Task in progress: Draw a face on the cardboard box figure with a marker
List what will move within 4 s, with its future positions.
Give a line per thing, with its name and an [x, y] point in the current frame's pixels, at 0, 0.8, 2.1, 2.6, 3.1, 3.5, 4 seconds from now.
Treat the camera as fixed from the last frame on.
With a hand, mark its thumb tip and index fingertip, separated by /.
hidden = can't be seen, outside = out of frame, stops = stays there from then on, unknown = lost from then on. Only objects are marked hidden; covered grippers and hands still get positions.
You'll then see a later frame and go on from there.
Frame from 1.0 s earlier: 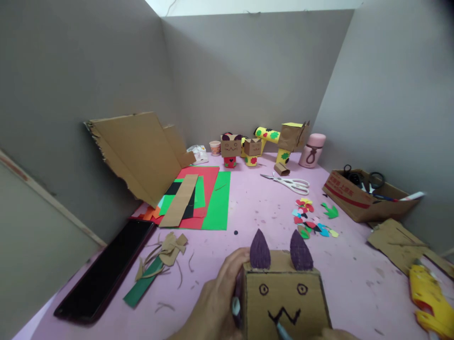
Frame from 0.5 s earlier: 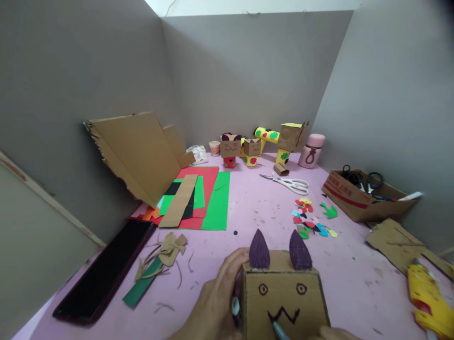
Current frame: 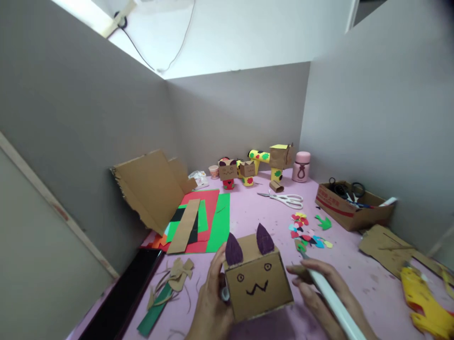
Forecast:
cardboard box figure with purple ears: [256, 279] [259, 275] [260, 258] [261, 257] [261, 257] [261, 257] [264, 269]
white marker with blue end: [333, 302] [327, 300] [325, 297] [334, 284] [322, 278] [308, 246] [330, 268]
marker cap: [226, 294] hidden [228, 284] [230, 276] [231, 268] [233, 261] hidden
left hand: [250, 292]/[228, 251] [231, 287]/[234, 247] [244, 275]/[235, 249] [232, 266]/[224, 245] [237, 262]/[223, 231] [253, 287]/[242, 221] [238, 253]/[250, 242]
right hand: [296, 282]/[297, 263] [298, 300]/[295, 264] [290, 272]/[291, 254] [312, 257]/[305, 252] [304, 267]/[302, 252] [299, 236]/[293, 229] [312, 247]/[300, 238]

